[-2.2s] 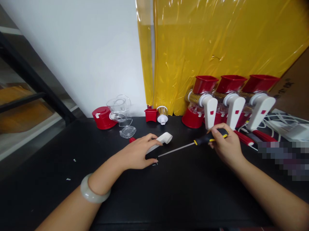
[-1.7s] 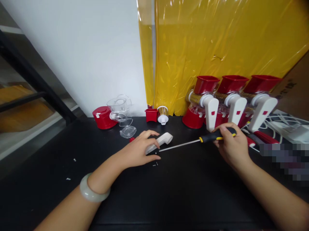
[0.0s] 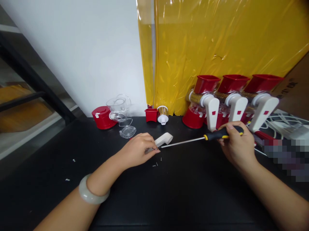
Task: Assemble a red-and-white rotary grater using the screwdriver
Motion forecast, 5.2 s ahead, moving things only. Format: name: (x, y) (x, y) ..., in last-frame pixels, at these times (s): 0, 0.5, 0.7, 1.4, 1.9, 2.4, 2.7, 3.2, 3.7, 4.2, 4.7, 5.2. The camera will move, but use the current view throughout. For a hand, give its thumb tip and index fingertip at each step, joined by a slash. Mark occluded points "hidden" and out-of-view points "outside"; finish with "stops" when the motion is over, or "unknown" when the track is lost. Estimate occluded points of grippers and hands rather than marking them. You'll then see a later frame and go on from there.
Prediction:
left hand: (159, 151)/(157, 154) (160, 151)/(157, 154) (159, 150)/(157, 154) (159, 151)/(157, 154) (159, 151)/(157, 153) (158, 150)/(156, 154) (159, 150)/(157, 154) (161, 153)/(160, 153) (160, 156)/(160, 132) (160, 151)/(160, 142) (161, 147)/(161, 144) (160, 148)/(160, 147)
right hand: (225, 124)/(227, 128) (224, 124)/(226, 128) (225, 124)/(226, 128) (224, 124)/(226, 128) (222, 125)/(224, 127) (225, 124)/(222, 125) (224, 125)/(223, 126) (228, 124)/(225, 127) (232, 129)/(230, 131) (240, 124)/(236, 129) (241, 125)/(236, 130) (236, 126)/(233, 129)

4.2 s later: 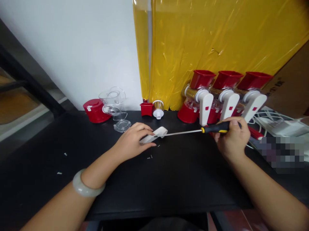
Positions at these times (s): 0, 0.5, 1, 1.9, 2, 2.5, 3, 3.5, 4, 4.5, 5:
black and yellow screwdriver: (205, 130) (203, 130) (202, 131) (211, 124) (213, 122) (212, 120) (209, 121) (208, 121) stops
white crank handle with red grip: (153, 136) (153, 135) (154, 135) (153, 135) (152, 133) (144, 123) stops
left hand: (155, 144)/(155, 135) (155, 140)/(156, 138) (154, 141)/(155, 140) (150, 140)/(152, 135) (149, 138)/(150, 135) (147, 130)/(143, 123) (145, 129)/(144, 124) stops
right hand: (230, 118)/(226, 123) (230, 119)/(226, 123) (226, 119)/(224, 123) (240, 113)/(235, 118) (244, 112)/(238, 117) (247, 114)/(239, 118) (244, 115)/(237, 118) (241, 116)/(235, 119) stops

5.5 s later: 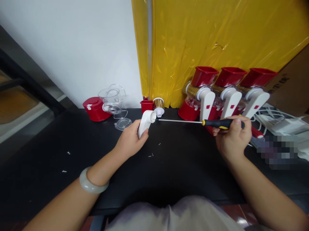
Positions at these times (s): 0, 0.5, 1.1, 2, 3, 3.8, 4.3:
black and yellow screwdriver: (205, 123) (200, 121) (200, 119) (199, 120) (198, 121) stops
right hand: (237, 118)/(232, 120) (232, 117)/(222, 115) (223, 117)/(223, 116) (224, 121)/(224, 115) (230, 119)/(222, 118) (221, 116)/(215, 116) (224, 120)/(216, 117)

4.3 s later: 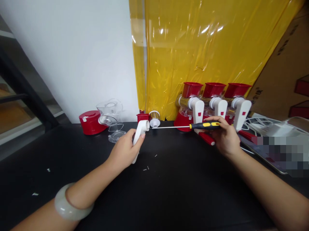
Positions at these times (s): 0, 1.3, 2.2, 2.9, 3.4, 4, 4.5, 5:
white crank handle with red grip: (139, 137) (139, 138) (139, 140) (140, 142) stops

